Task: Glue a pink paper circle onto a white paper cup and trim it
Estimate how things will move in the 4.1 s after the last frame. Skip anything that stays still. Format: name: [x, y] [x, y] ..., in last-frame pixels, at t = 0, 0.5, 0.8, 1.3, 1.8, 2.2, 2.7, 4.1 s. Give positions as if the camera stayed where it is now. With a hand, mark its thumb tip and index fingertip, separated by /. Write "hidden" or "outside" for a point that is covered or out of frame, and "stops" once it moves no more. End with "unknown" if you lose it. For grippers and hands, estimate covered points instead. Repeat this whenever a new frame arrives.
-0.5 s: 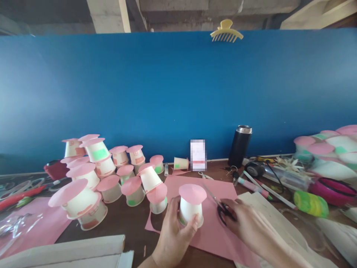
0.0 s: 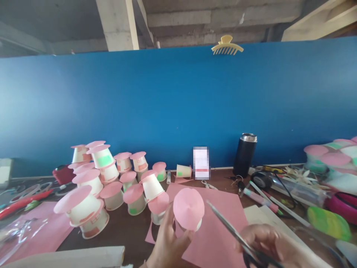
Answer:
white paper cup with pink circle top: [189, 210] [193, 215] [197, 219] [203, 226] [205, 228] stops
black-handled scissors: [241, 241] outside outside outside outside stops
left hand: [190, 223]/[183, 202] [192, 230]/[188, 204] [196, 237]/[194, 208] [200, 249]/[199, 220] [202, 253]/[201, 219] stops
right hand: outside/[239, 250] outside outside stops

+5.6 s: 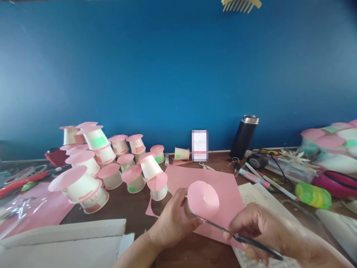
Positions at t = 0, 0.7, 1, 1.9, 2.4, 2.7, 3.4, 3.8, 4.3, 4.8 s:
white paper cup with pink circle top: [202, 201] [201, 200] [200, 199] [199, 198] [198, 197] [197, 197] [196, 196] [197, 196] [196, 196] [199, 201]
black-handled scissors: [234, 235] [234, 234] [234, 233] [234, 232] [234, 230] [234, 230] [234, 229] [234, 229] [228, 259] [221, 261]
left hand: [199, 219]/[195, 194] [198, 216]/[193, 194] [197, 215]/[192, 194] [195, 215]/[190, 194] [194, 214]/[189, 192] [196, 212]/[188, 191] [196, 212]/[188, 191] [196, 212]/[187, 191] [196, 210]/[190, 187] [203, 218]/[196, 188]
right hand: [244, 253]/[233, 251] [246, 251]/[225, 242] [246, 248]/[226, 241] [241, 244]/[227, 238] [243, 247]/[226, 236] [240, 243]/[226, 234] [239, 240]/[227, 233] [240, 238]/[227, 234] outside outside

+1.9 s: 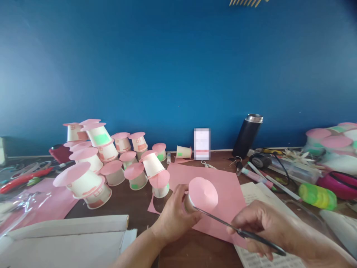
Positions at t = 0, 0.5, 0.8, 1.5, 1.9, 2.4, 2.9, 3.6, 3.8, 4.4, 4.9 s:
white paper cup with pink circle top: [201, 197] [200, 195] [199, 195] [199, 194] [199, 194] [199, 194] [201, 199] [206, 207] stops
black-handled scissors: [237, 230] [236, 229] [237, 228] [237, 227] [237, 227] [230, 257] [223, 259] [234, 245] stops
left hand: [197, 212]/[193, 192] [196, 212]/[191, 190] [198, 210]/[191, 189] [198, 210]/[190, 189] [199, 210]/[190, 189] [198, 208]/[193, 185] [205, 216]/[198, 186] [206, 233]/[204, 198] [208, 234]/[205, 199] stops
right hand: [243, 242]/[229, 236] [245, 245]/[228, 234] [243, 242]/[229, 232] [241, 239]/[229, 232] [242, 237]/[229, 232] outside outside outside/[229, 255] [252, 264]/[227, 252] outside/[228, 254] [248, 266]/[229, 254]

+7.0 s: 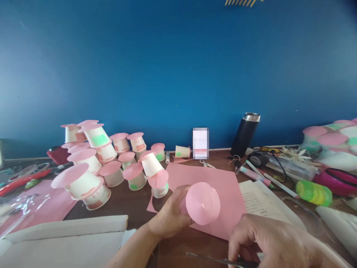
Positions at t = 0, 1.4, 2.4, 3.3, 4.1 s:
black-handled scissors: [230, 262] [230, 244] [232, 244] [233, 242] [235, 240]
left hand: [201, 220]/[196, 187] [207, 227]/[203, 193] [210, 230]/[208, 200] [205, 230]/[200, 193] [204, 229]/[198, 192]
right hand: outside [241, 254]/[226, 254] outside/[228, 255] outside/[231, 253] [245, 266]/[231, 250]

